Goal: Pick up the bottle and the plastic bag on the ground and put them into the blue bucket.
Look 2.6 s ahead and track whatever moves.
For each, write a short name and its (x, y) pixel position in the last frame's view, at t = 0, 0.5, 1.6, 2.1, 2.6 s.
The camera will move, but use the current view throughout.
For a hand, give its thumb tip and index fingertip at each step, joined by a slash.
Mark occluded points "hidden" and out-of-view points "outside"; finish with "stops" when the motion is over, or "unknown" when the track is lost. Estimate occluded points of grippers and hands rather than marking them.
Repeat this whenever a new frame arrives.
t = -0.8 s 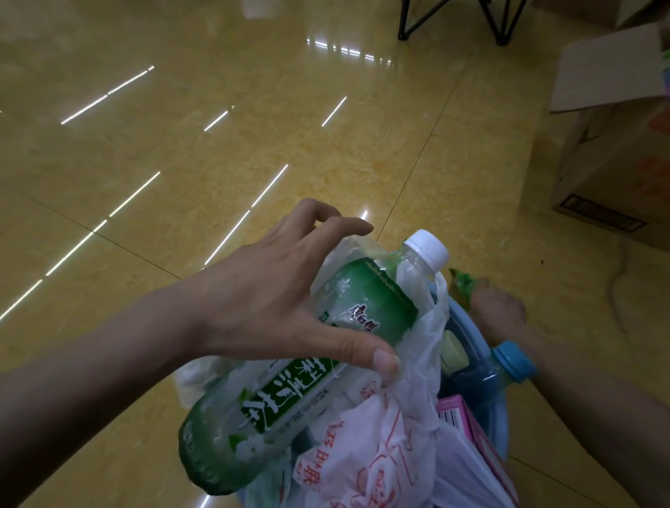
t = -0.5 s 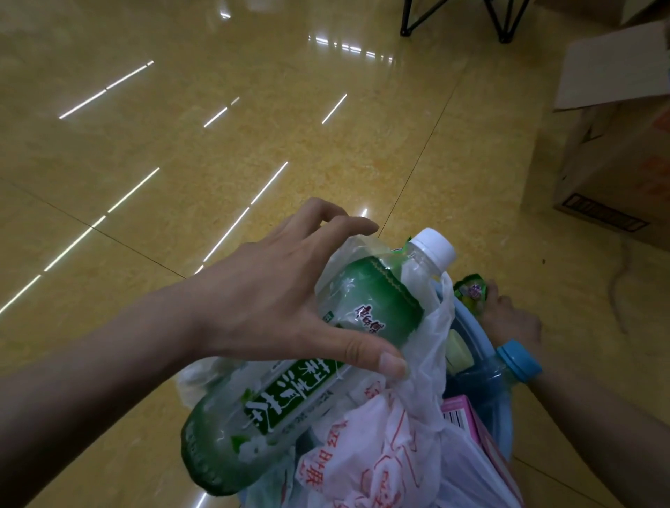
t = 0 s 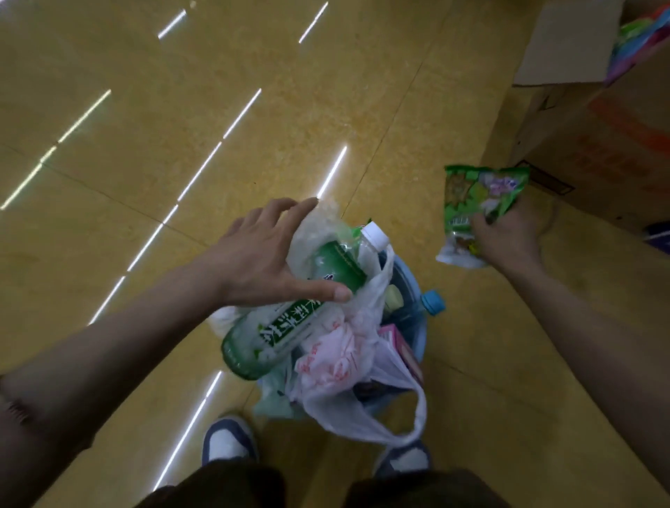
green and white plastic snack bag: (476, 209) (582, 205) (386, 343) (400, 332) (405, 330)
left hand: (344, 299)/(321, 195) (338, 310)/(305, 200) (283, 268)/(277, 238) (286, 266)/(277, 229) (287, 268)/(277, 229)
right hand: (472, 211)/(491, 199) (582, 210)/(593, 205) (396, 358)/(409, 388) (426, 330)/(425, 368) (407, 358)/(431, 364)

